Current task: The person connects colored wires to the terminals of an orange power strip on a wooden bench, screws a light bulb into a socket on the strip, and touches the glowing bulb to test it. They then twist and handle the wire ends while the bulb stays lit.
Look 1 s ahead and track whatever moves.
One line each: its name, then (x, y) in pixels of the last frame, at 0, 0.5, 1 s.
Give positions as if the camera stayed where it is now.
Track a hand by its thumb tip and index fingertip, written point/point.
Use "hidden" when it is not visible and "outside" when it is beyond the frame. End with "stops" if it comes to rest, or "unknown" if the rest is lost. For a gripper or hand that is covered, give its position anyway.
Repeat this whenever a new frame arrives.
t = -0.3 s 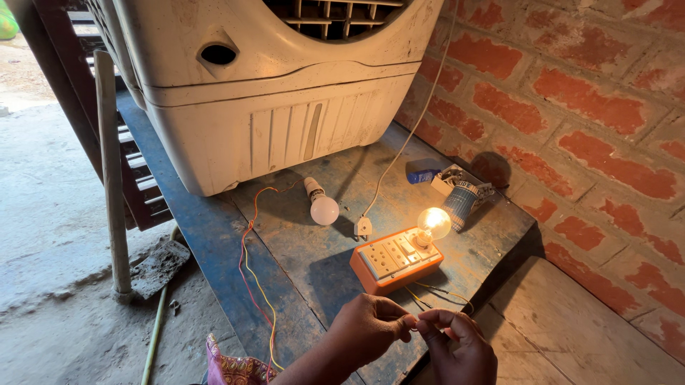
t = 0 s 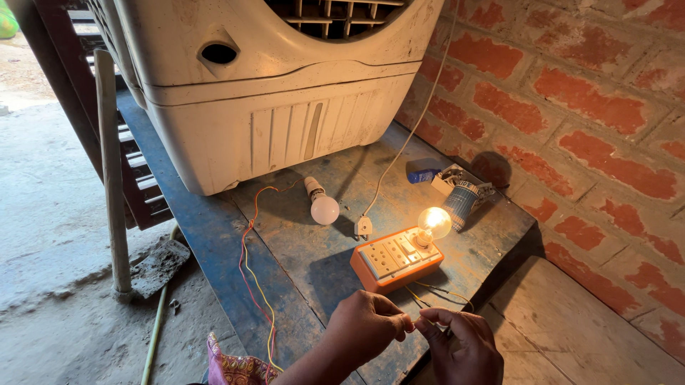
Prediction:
left hand: (406, 322)/(405, 330) (408, 328)/(397, 326) (409, 316)/(400, 317)

